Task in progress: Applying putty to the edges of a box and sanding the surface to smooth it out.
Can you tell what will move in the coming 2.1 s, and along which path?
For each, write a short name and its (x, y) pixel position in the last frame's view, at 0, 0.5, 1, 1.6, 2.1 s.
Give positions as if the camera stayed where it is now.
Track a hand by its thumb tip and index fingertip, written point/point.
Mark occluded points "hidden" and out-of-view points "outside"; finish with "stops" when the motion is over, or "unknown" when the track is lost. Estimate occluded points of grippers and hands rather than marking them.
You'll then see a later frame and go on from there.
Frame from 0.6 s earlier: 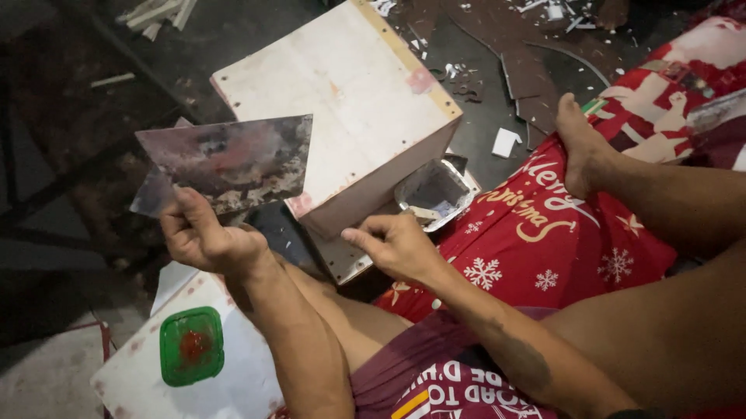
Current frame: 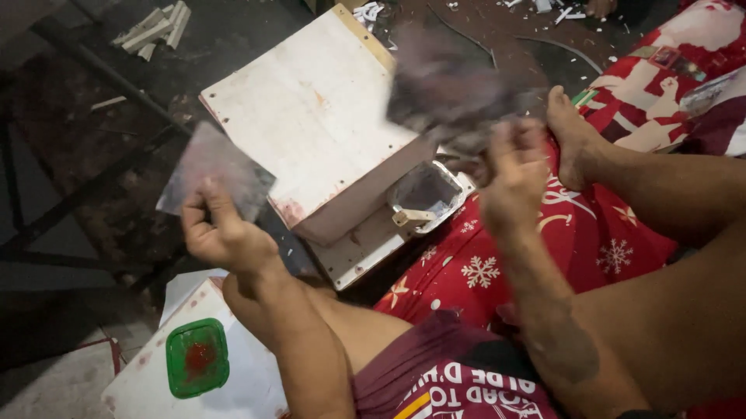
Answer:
large putty-stained metal scraper: (455, 93) (387, 175) (420, 143) (401, 162) (447, 138)
small gray metal scraper: (216, 177) (325, 156) (367, 138) hidden hidden
left hand: (214, 182)/(224, 189) (352, 192)/(343, 186) (383, 193)/(376, 171) (412, 205)/(340, 134) (326, 186)/(321, 180)
right hand: (488, 130)/(479, 127) (443, 161)/(444, 154) (434, 153)/(431, 149) (434, 167)/(435, 166) (471, 148)/(454, 138)

